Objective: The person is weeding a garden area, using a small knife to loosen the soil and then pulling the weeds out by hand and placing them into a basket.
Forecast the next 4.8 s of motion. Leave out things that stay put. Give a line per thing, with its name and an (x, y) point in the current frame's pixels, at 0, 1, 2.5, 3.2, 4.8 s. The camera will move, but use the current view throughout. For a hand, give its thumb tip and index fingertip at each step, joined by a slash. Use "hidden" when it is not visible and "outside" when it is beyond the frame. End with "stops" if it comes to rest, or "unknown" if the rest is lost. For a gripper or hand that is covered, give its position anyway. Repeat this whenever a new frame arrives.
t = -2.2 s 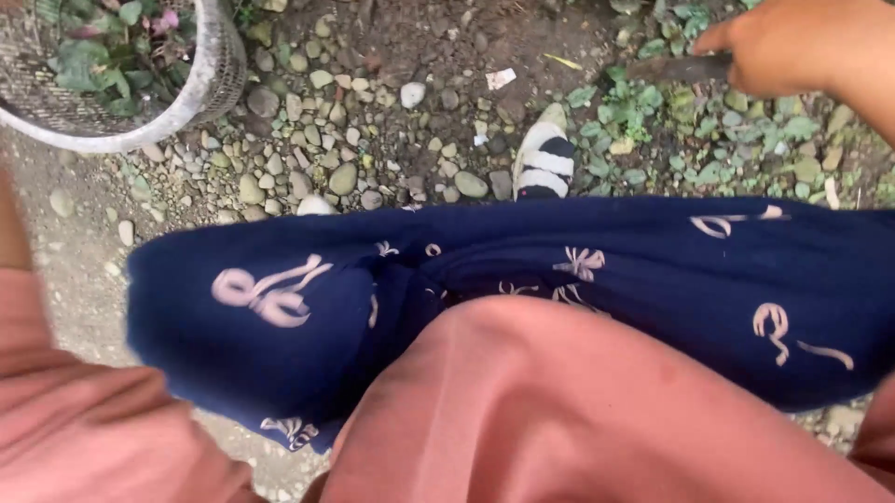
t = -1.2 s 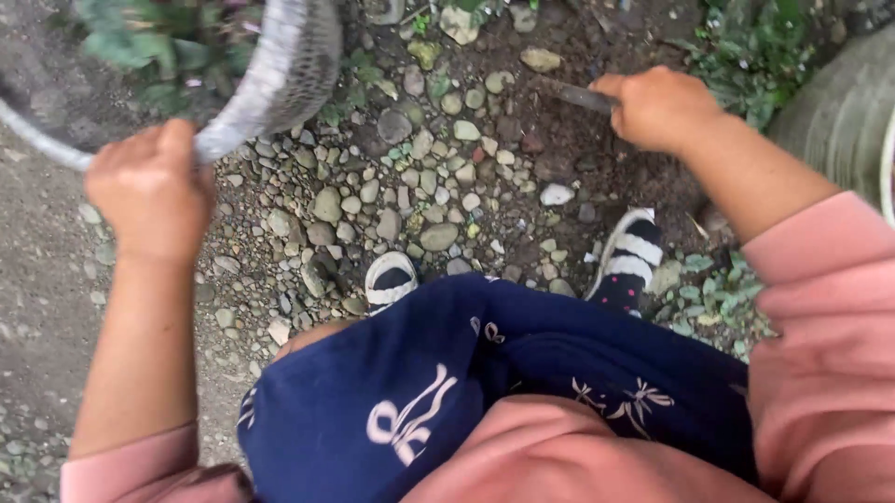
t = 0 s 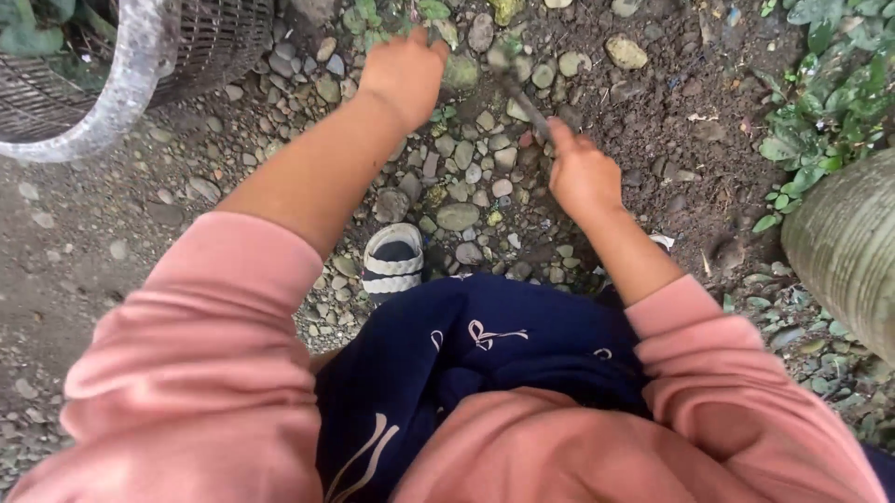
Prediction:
small knife with wooden handle: (548, 134) (508, 150) (526, 212) (531, 205) (570, 159)
left hand: (406, 102)/(431, 71) (425, 119)/(443, 115) (429, 191)/(446, 183) (442, 191)/(453, 179) (458, 175)/(459, 161)
right hand: (562, 164)/(540, 131) (514, 159)/(489, 121) (556, 226)/(514, 191) (553, 217)/(513, 183) (574, 164)/(544, 138)

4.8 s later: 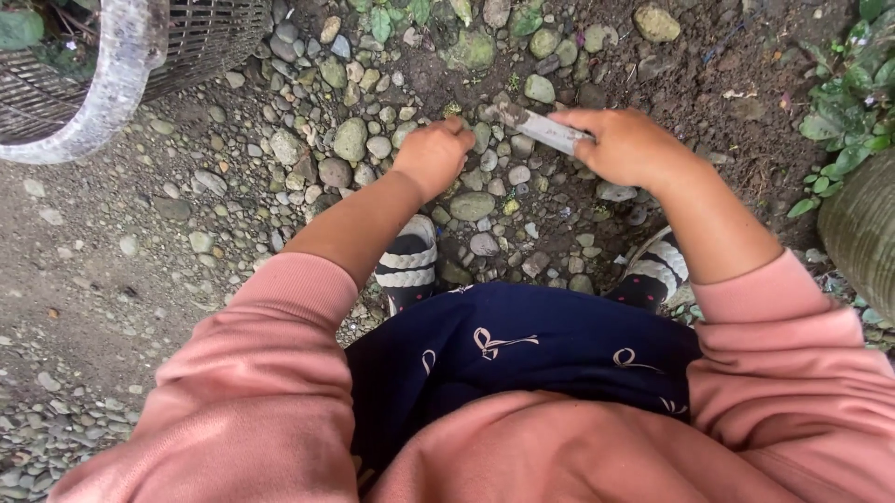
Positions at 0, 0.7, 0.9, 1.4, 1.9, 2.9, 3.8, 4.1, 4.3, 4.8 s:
small knife with wooden handle: (585, 142) (596, 97) outside (561, 43) (572, 44) outside (488, 62) (492, 30) (481, 36) (448, 21)
light green leafy weed: (392, 14) (392, 14) (392, 14) (392, 14) outside outside outside outside outside outside
left hand: (463, 159)/(464, 145) (453, 155)/(459, 144) (338, 101)/(350, 99) outside outside outside outside outside outside outside
right hand: (589, 148)/(555, 120) (592, 101)/(572, 54) (610, 19)/outside (574, 55)/(523, 19) (586, 61)/(553, 17) outside (495, 66)/(480, 29) (492, 25)/outside (471, 22)/outside (460, 41)/outside

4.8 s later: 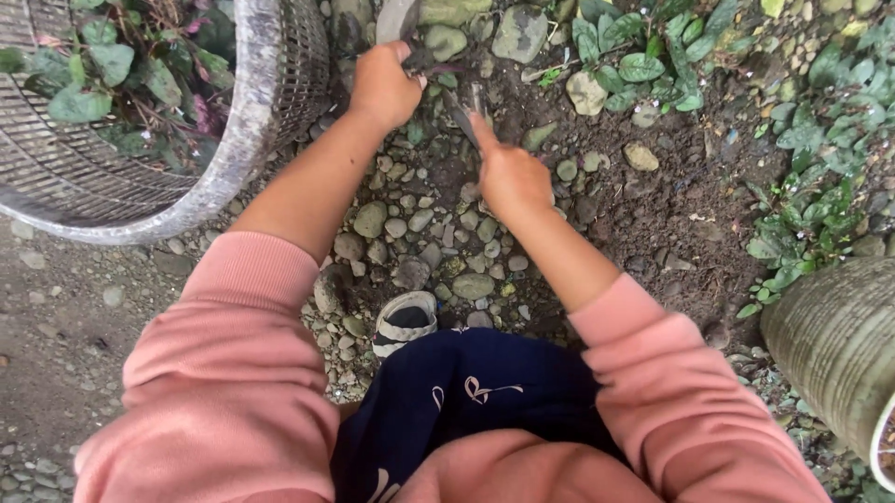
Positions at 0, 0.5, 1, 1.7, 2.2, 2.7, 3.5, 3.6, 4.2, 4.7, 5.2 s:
small knife with wooden handle: (482, 147) (490, 145) (498, 156) (503, 169) (498, 183) (490, 169) (495, 144) (483, 148) (525, 192) (562, 193) (597, 180)
light green leafy weed: (428, 70) (431, 78) (430, 94) (34, 47) (34, 47) (34, 47) (34, 47) (34, 47) hidden hidden hidden
left hand: (422, 78)/(410, 53) (420, 90)/(411, 64) (408, 125)/(419, 115) (336, 93)/(362, 69) (443, 148)/(422, 102) (376, 131)/(409, 103) (397, 149)/(405, 133) (398, 150)/(401, 141) (135, 32)/(119, 5) (439, 152)/(461, 130) (464, 130)/(481, 108)
right hand: (492, 164)/(478, 118) (484, 142)/(480, 107) (502, 167)/(497, 124) (506, 181)/(500, 138) (500, 189)/(492, 151) (496, 179)/(482, 141) (496, 158)/(486, 120) (490, 165)/(477, 131) (527, 200)/(521, 159) (553, 202)/(549, 157) (594, 189)/(593, 147)

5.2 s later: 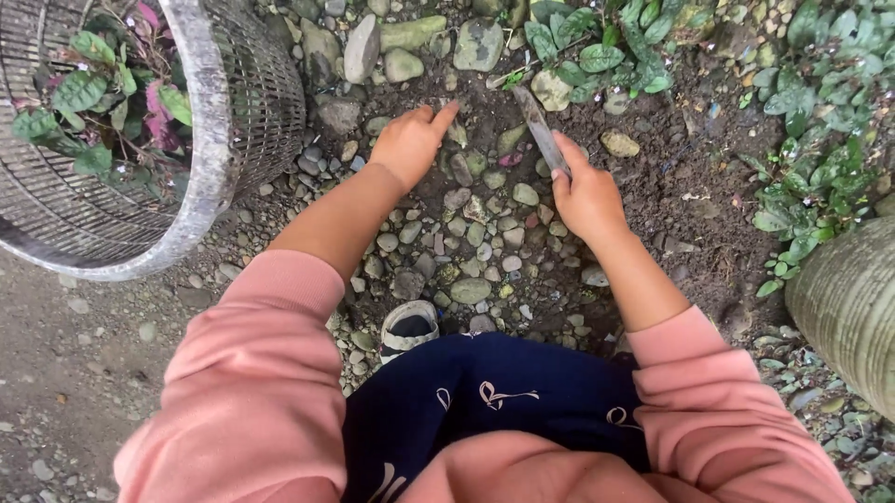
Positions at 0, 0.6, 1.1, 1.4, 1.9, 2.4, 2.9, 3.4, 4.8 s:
gray plastic mesh basket: (140, 126) (140, 126) (140, 126) (140, 126) (115, 83) (202, 119) stops
small knife with wooden handle: (561, 168) (521, 88) (505, 63) outside (141, 144) (615, 107) (573, 156) (642, 146) (569, 141)
small dark green weed clump: (590, 67) (590, 67) (590, 67) (590, 67) (590, 67) (590, 67) (590, 67) (590, 67) (559, 25)
left hand: (435, 138)/(447, 114) (434, 148)/(431, 142) (445, 132)/(441, 141) (287, 49)/(282, 67) (311, 183)/(257, 149) (376, 178)/(293, 104) (510, 140)/(522, 119) (522, 133)/(556, 122) (534, 57)/(543, 44)
right hand: (558, 176)/(552, 136) (516, 100)/(513, 78) (533, 71)/(517, 61) (535, 4)/(552, 14) (66, 165)/(100, 158) (589, 121)/(593, 115) (572, 177)/(571, 161) (648, 152)/(639, 120) (573, 114)/(573, 93)

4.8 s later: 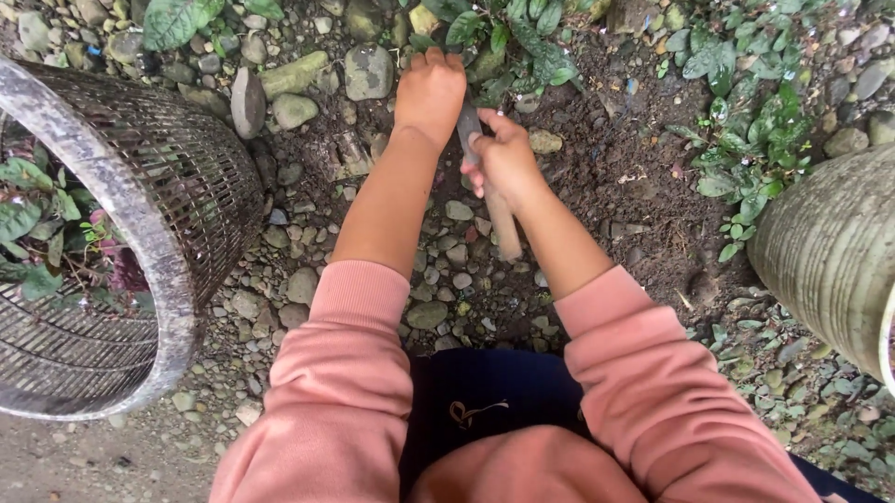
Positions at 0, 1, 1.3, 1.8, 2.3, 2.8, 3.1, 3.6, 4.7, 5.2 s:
small knife with wooden handle: (481, 168) (546, 89) (536, 170) (662, 141) (614, 141) (592, 78) (576, 66) (579, 102) (587, 115) (599, 69)
small dark green weed clump: (450, 47) (35, 289) (71, 337) hidden hidden hidden hidden hidden hidden hidden
weed with green and purple leaves: (515, 31) (515, 31) (515, 31) (515, 31) (506, 21) (483, 36) (485, 37) (485, 32) (487, 123) (35, 299)
left hand: (437, 81)/(443, 67) (16, 329)/outside (345, 257)/(311, 208) (526, 109)/(579, 85) (484, 63)/(507, 36) (477, 71)/(485, 57) (478, 80)/(488, 61) (485, 75)/(492, 66) (447, 144)/(437, 164) outside
right hand: (477, 142)/(475, 118) (575, 164)/(545, 109) (571, 201)/(539, 150) (672, 146)/(659, 97) (629, 138)/(611, 91) (629, 76)/(589, 35) (626, 63)/(580, 26) (583, 91)/(568, 61) (606, 125)/(580, 81) (609, 115)/(615, 66)

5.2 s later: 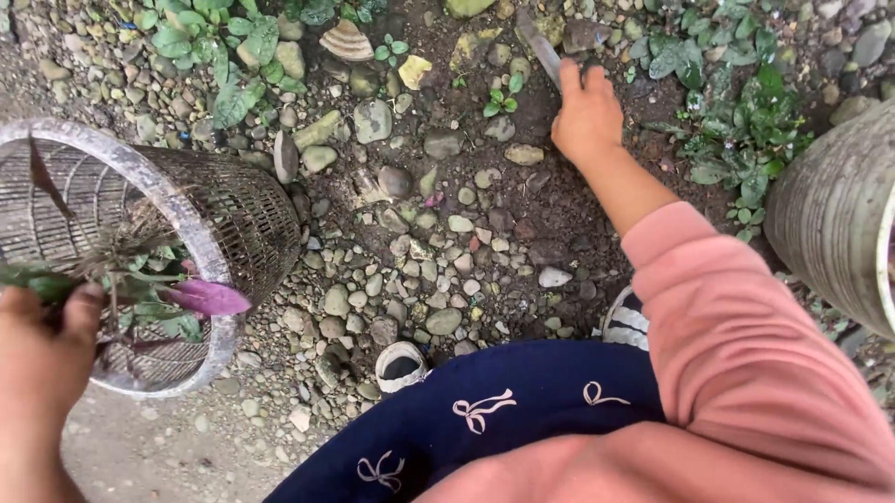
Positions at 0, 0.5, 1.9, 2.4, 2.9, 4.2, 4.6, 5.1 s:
gray plastic mesh basket: (147, 251) (151, 240) (128, 240) (111, 247) (107, 249) (143, 274) (164, 285) (246, 278)
small knife with wooden handle: (562, 78) (561, 84) (561, 84) (561, 84) (561, 84) (555, 105) (511, 220) (760, 292)
weed with green and purple leaves: (133, 286) (152, 262) stops
left hand: (99, 285)/(72, 307) (208, 204)/(137, 179) (239, 252)/(171, 197) (233, 246)/(169, 193) (248, 249)/(182, 197) (232, 387)/(217, 374) (283, 334)/(246, 330) (412, 302)/(369, 284)
right hand: (568, 114)/(564, 72) (517, 101)/(495, 99) (411, 96)/(402, 84) (465, 127)/(466, 116) (366, 88)/(365, 82) (569, 178)/(586, 153) (538, 258)/(550, 238) (777, 321)/(769, 306)

